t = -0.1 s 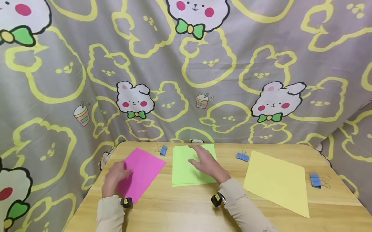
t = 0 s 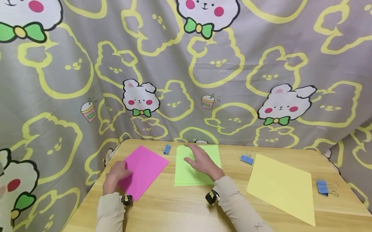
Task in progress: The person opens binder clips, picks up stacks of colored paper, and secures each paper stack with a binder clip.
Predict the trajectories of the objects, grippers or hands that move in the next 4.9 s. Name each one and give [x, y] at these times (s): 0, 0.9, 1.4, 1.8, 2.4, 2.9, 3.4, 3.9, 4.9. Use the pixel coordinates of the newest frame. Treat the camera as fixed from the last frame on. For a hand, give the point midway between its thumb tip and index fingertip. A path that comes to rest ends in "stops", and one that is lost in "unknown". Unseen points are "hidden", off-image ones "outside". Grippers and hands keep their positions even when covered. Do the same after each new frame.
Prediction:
pink paper stack: [141, 171] [141, 172] [141, 172] [142, 172] [141, 171] [143, 171] [141, 168] [142, 154] [149, 151]
blue binder clip: [167, 150] [167, 150] [165, 150] [166, 152] [169, 153] [184, 149] [213, 151] [234, 156] [263, 152]
left hand: [127, 170] [126, 172] [125, 171] [125, 169] [123, 168] [124, 168] [122, 168] [126, 157] [140, 160]
right hand: [185, 152] [162, 145] [160, 146] [163, 148] [167, 151] [182, 148] [212, 148] [237, 154] [269, 153]

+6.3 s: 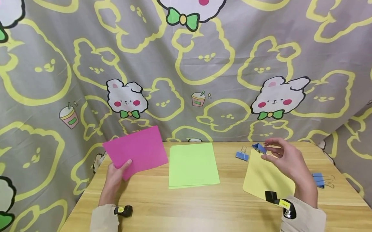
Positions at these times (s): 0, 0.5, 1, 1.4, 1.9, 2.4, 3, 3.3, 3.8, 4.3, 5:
pink paper stack: [137, 151] [138, 150] [146, 147] [154, 148] [158, 149] [161, 149] [166, 152] [168, 153] [171, 154] [173, 155] [176, 157]
blue binder clip: [259, 149] [251, 150] [242, 145] [237, 147] [233, 149] [232, 154] [228, 152] [226, 151] [221, 152] [216, 153] [212, 157]
left hand: [128, 159] [128, 159] [135, 156] [142, 157] [146, 158] [149, 157] [154, 158] [156, 159] [159, 160] [161, 161] [163, 162]
right hand: [265, 149] [258, 150] [250, 148] [244, 149] [241, 148] [238, 155] [235, 155] [234, 154] [228, 153] [222, 155] [220, 158]

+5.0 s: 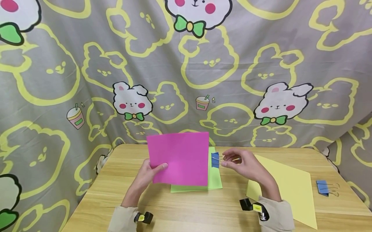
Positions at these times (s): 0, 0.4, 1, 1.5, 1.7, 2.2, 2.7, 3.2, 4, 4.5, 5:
pink paper stack: [180, 159] [181, 159] [182, 160] [185, 161] [186, 161] [186, 161] [186, 161] [187, 161] [187, 184] [182, 196] [179, 197]
blue binder clip: [216, 160] [214, 160] [214, 159] [212, 160] [212, 160] [212, 161] [212, 161] [213, 160] [208, 173] [199, 181] [196, 181]
left hand: [166, 164] [168, 164] [169, 165] [172, 166] [172, 166] [173, 166] [174, 167] [174, 167] [164, 167] [165, 183] [171, 181]
right hand: [223, 161] [222, 161] [223, 160] [220, 160] [220, 160] [220, 161] [220, 161] [220, 160] [214, 171] [205, 178] [200, 176]

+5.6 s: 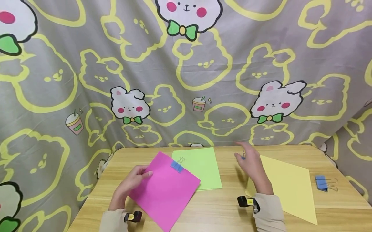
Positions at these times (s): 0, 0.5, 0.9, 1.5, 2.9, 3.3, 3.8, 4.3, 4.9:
pink paper stack: [164, 190] [153, 184] [142, 178] stops
blue binder clip: [177, 166] [162, 159] [148, 156] [146, 159] stops
blue binder clip: [244, 157] [241, 159] [240, 161] [238, 166] [241, 161] [246, 161] [242, 162] [242, 160] [249, 161]
left hand: [154, 172] [139, 170] [125, 170] [121, 173] [131, 168] [154, 165] [175, 162] [187, 165] [186, 171]
right hand: [237, 149] [239, 154] [242, 155] [242, 158] [244, 160] [249, 160] [244, 161] [244, 159] [252, 159]

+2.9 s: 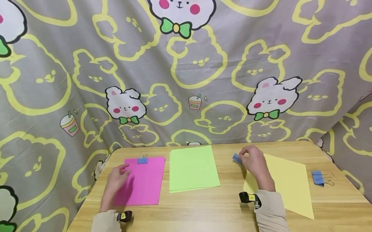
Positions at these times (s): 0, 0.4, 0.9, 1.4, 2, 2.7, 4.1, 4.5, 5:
green paper stack: [194, 168] [194, 168] [194, 168] [191, 166] [193, 170] [195, 174] [198, 181] stops
blue binder clip: [237, 159] [242, 159] [239, 160] [238, 158] [246, 158] [251, 160] stops
left hand: [128, 169] [151, 164] [172, 161] [184, 164] [183, 170] [192, 171] stops
right hand: [241, 157] [246, 158] [241, 159] [241, 157] [249, 157] [255, 158] stops

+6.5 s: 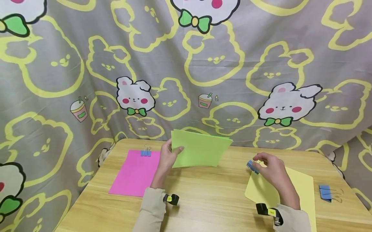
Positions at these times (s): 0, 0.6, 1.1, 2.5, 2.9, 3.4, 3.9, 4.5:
blue binder clip: [253, 167] [250, 168] [243, 169] [244, 170] [244, 168] [244, 164] [246, 162] [248, 161]
left hand: [182, 143] [184, 149] [186, 152] stops
right hand: [255, 163] [250, 164] [243, 166] [245, 169] [246, 167] [249, 164] [251, 160] [253, 159]

